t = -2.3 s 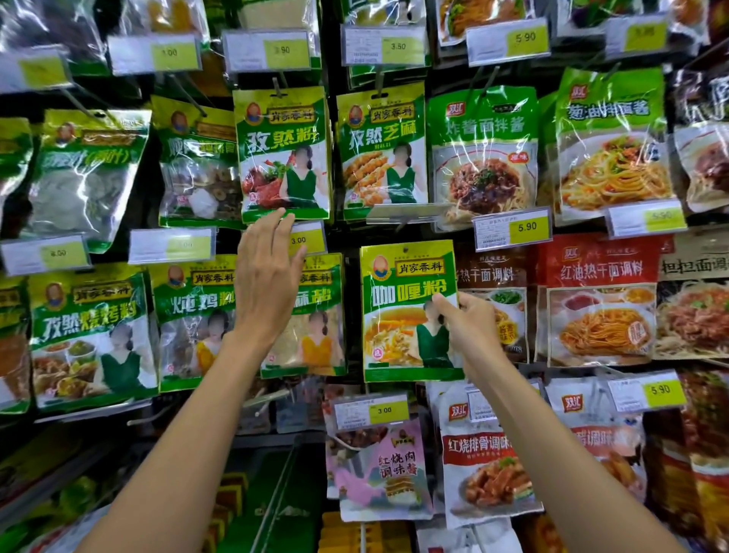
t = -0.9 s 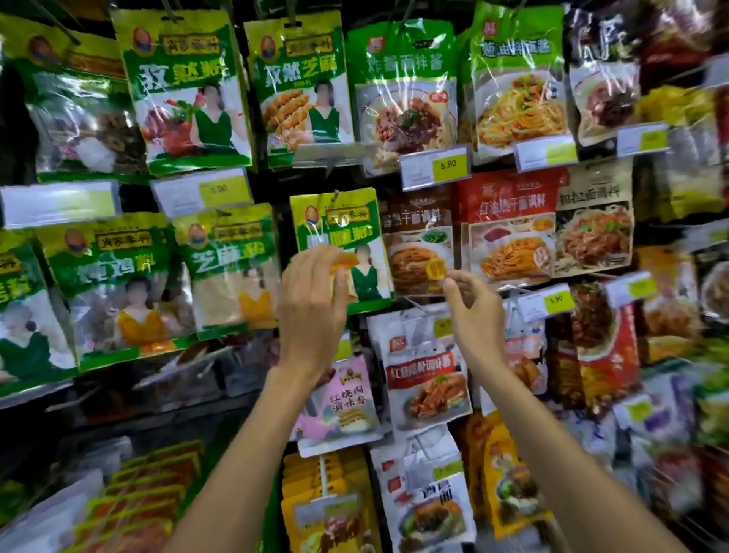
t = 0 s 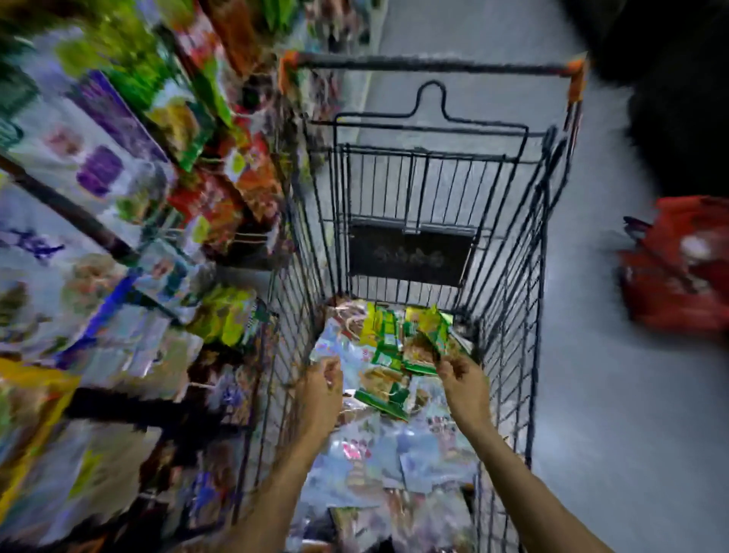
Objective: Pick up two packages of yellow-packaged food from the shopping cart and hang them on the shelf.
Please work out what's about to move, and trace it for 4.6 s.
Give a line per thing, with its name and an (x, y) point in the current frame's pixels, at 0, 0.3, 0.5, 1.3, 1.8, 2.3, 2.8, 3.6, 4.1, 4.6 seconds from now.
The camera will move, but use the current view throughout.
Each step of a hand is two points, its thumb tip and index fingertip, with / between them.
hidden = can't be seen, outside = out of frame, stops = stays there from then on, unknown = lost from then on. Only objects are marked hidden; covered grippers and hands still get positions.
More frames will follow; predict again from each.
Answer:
yellow-green curry powder packet: (385, 385) (385, 385) (385, 385) (396, 382) (378, 375) (358, 362) (93, 329) hidden hidden hidden
yellow-green curry powder packet: (439, 331) (439, 331) (439, 331) (429, 343) (424, 352) (426, 347) (306, 266) hidden hidden hidden
left hand: (337, 369)/(340, 366) (366, 379)/(362, 376) (380, 375)/(364, 366) (396, 381)/(374, 374) (377, 384)/(372, 374) (356, 367)/(348, 363) (106, 326)/(89, 323) unknown
right hand: (444, 363)/(439, 374) (459, 358)/(454, 362) (460, 352)/(460, 349) (433, 354)/(452, 345) (421, 355)/(453, 350) (433, 355)/(438, 355) (324, 271)/(333, 281) unknown

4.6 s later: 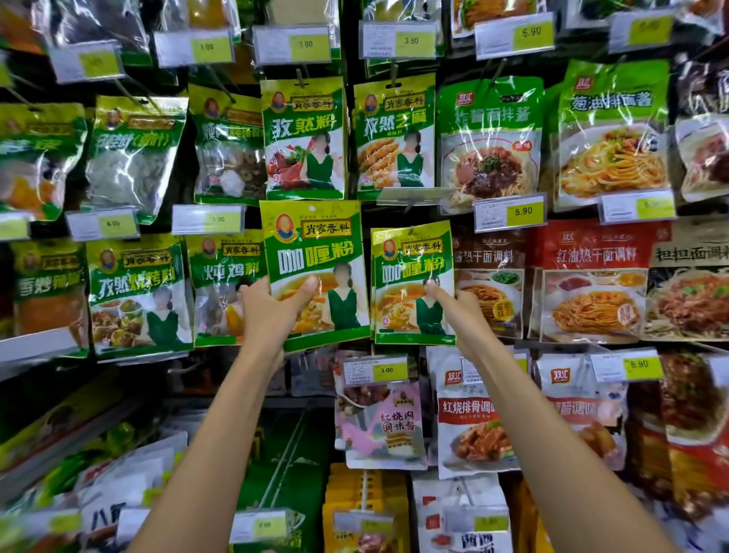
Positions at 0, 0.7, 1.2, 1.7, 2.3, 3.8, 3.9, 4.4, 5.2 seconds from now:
yellow-green curry powder packet: (316, 274) (416, 293) (410, 281) (407, 283) (409, 286) hidden hidden hidden hidden
left hand: (317, 274)/(297, 276) (322, 225)/(311, 210) (320, 222)/(305, 197) (320, 222)/(306, 197) (521, 376)/(519, 358) outside outside outside outside
right hand: (427, 281)/(426, 299) (436, 288)/(430, 296) (427, 278)/(434, 291) (428, 275)/(432, 297) (621, 410)/(606, 420) unknown

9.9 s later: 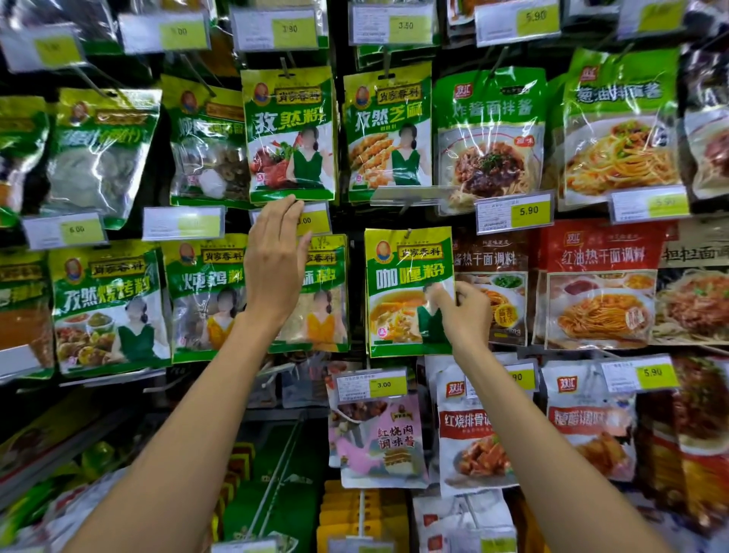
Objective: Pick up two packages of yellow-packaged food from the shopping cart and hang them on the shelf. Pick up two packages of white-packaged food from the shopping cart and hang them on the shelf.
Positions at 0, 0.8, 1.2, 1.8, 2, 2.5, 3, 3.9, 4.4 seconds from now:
white-blue sauce pouch: hidden hidden outside outside outside outside outside outside (251, 512)
white-blue sauce pouch: hidden hidden hidden hidden hidden hidden hidden outside (389, 521)
left hand: (306, 232)/(294, 203) outside outside outside outside outside outside outside (214, 536)/(203, 528)
right hand: (437, 282)/(440, 306) outside unknown

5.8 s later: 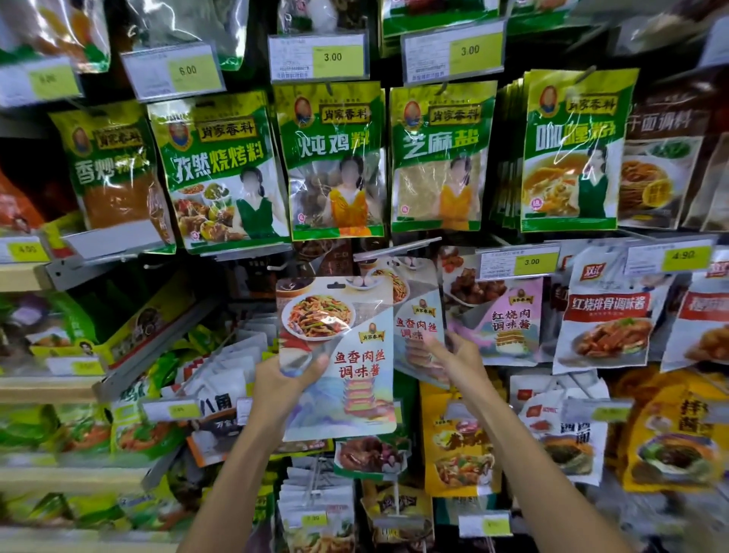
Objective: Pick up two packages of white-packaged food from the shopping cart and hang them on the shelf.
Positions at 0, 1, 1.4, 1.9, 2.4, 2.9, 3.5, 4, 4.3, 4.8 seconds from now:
white-blue sauce pouch: (337, 357) (383, 321) (376, 307) stops
left hand: (328, 359)/(322, 352) (382, 324)/(376, 325) (376, 304)/(365, 329) (374, 341)/(354, 339) outside outside outside outside outside outside
right hand: (422, 336)/(422, 333) (510, 266)/(523, 239) (509, 267)/(523, 241) (534, 310)/(545, 283) outside outside outside outside outside outside

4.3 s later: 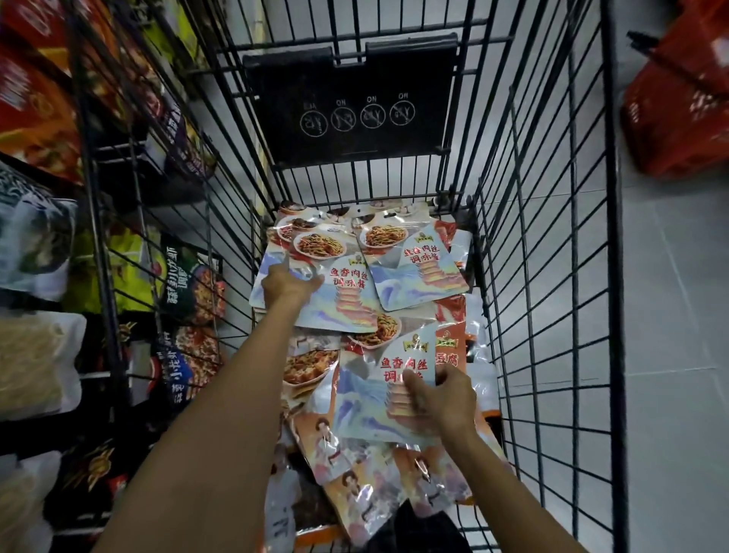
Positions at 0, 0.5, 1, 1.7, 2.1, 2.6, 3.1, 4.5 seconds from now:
white-blue sauce pouch: (327, 280) (312, 322) (198, 404) hidden hidden hidden hidden hidden
left hand: (323, 274)/(290, 275) (305, 325)/(308, 307) (188, 370)/(192, 374) unknown
right hand: (405, 369)/(418, 380) (400, 375)/(406, 376) (384, 376)/(396, 385) unknown

